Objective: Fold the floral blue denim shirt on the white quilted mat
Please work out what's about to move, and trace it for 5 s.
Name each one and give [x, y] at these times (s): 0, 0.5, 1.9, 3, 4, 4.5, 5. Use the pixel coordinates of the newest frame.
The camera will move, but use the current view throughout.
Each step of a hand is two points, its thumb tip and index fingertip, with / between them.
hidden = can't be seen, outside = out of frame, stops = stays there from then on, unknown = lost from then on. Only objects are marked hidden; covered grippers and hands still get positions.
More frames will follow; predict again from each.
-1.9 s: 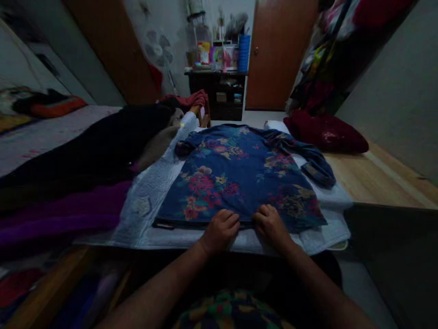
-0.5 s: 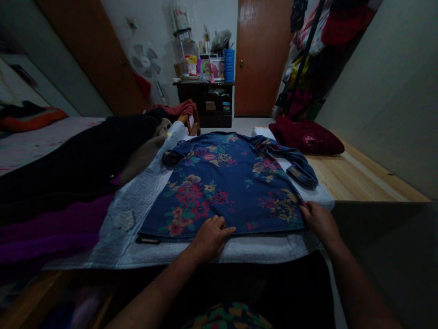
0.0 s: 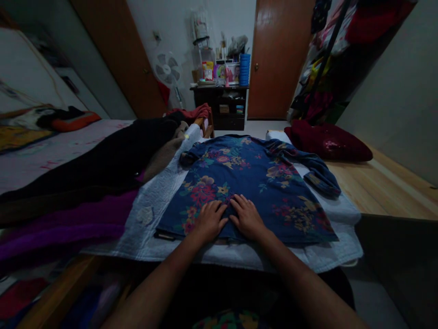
left hand: [226, 219]/[228, 207] [215, 200]/[214, 190] [228, 202]/[231, 193] [237, 194]/[236, 192] [237, 164]/[236, 158] [241, 166]/[238, 159] [235, 164]/[231, 158]
right hand: [232, 215]/[230, 202] [227, 220]/[228, 203] [240, 208]/[242, 196] [239, 175]/[240, 168] [243, 175]/[245, 168] [248, 162]/[250, 157] [236, 156]/[237, 150]

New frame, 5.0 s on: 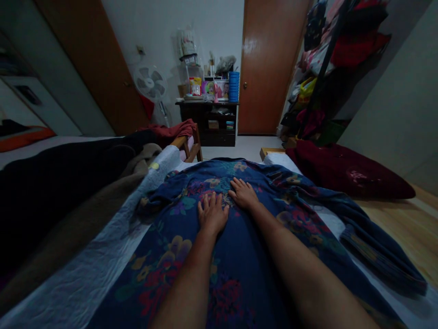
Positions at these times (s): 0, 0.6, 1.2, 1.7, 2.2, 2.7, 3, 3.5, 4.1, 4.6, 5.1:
left hand: [227, 206]/[221, 195] [227, 193]/[220, 182] [215, 176]/[208, 171] [205, 173]/[201, 158] [211, 174]/[214, 174] [214, 173]/[212, 167] [232, 182]/[224, 174] [237, 187]/[234, 176] stops
right hand: [229, 192]/[230, 182] [232, 185]/[237, 177] [231, 185]/[236, 177] [230, 188]/[226, 181] [230, 188]/[227, 181] [232, 186]/[230, 178] [240, 183]/[242, 177] [246, 171]/[249, 168] [255, 160]/[258, 163] [243, 167]/[243, 166] [246, 168]/[252, 164]

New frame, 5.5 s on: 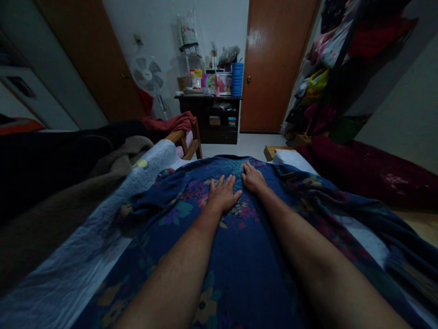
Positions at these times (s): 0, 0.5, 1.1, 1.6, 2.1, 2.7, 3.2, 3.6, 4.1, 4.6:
blue floral denim shirt: [242, 243] [244, 245] [242, 246] [243, 249] [244, 257] [249, 276] [254, 294] [256, 301] [258, 317] outside
left hand: [242, 191]/[236, 177] [236, 186]/[229, 177] [212, 193]/[201, 182] [237, 234]/[232, 214] [227, 280]/[236, 256] outside/[254, 303] outside outside outside outside
right hand: [242, 172]/[244, 164] [245, 183]/[248, 173] [256, 187]/[264, 179] [247, 211]/[249, 197] [264, 232]/[269, 214] [268, 287]/[271, 252] outside/[268, 297] outside outside unknown

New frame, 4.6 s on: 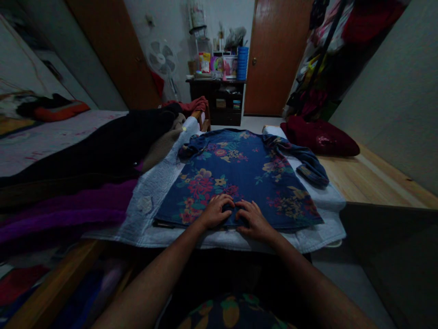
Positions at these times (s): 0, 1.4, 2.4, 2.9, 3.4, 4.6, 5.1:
left hand: [230, 212]/[234, 208] [217, 223]/[221, 217] [173, 202]/[178, 202] [197, 218]/[208, 209] [234, 221]/[238, 222] [237, 227]/[240, 222] [231, 221]/[236, 219]
right hand: [239, 228]/[236, 222] [241, 221]/[236, 218] [244, 224]/[237, 217] [245, 226]/[236, 220] [247, 219]/[242, 219] [249, 225]/[243, 225] [247, 224]/[242, 224]

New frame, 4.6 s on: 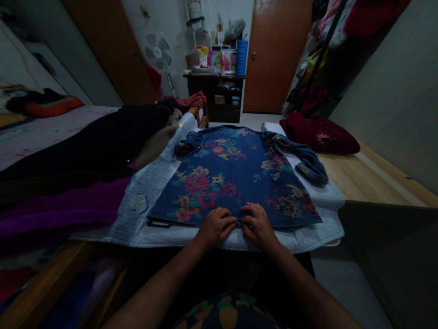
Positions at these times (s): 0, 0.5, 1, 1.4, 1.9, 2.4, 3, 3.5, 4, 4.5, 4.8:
left hand: [234, 226]/[237, 221] [228, 220]/[233, 218] [235, 228]/[237, 219] [232, 221]/[238, 220] [232, 225]/[243, 223] [248, 210]/[249, 208] [257, 212]/[258, 199] [280, 207]/[278, 190] [251, 187]/[257, 182] [236, 182]/[234, 170] [224, 175]/[225, 168]
right hand: [246, 224]/[240, 224] [244, 223]/[240, 223] [243, 222]/[238, 222] [269, 216]/[259, 210] [306, 217]/[295, 214] [303, 201]/[306, 206] [312, 187]/[315, 188] [311, 173]/[320, 169] [259, 174]/[257, 165] [244, 164]/[249, 159] [231, 159]/[232, 153]

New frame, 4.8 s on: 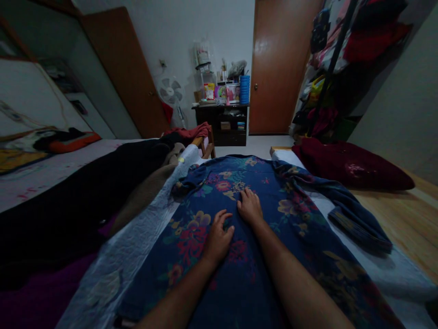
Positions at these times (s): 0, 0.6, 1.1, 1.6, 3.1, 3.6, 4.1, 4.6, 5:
left hand: [231, 226]/[232, 215] [200, 181]/[196, 176] [218, 190]/[211, 175] [198, 169]/[204, 165] unknown
right hand: [239, 199]/[240, 190] [239, 201]/[240, 192] [239, 201]/[240, 192] [239, 200]/[240, 192] [239, 201]/[240, 192] [239, 201]/[240, 192] [297, 183]/[299, 178] [297, 187]/[303, 183] [303, 185]/[302, 183]

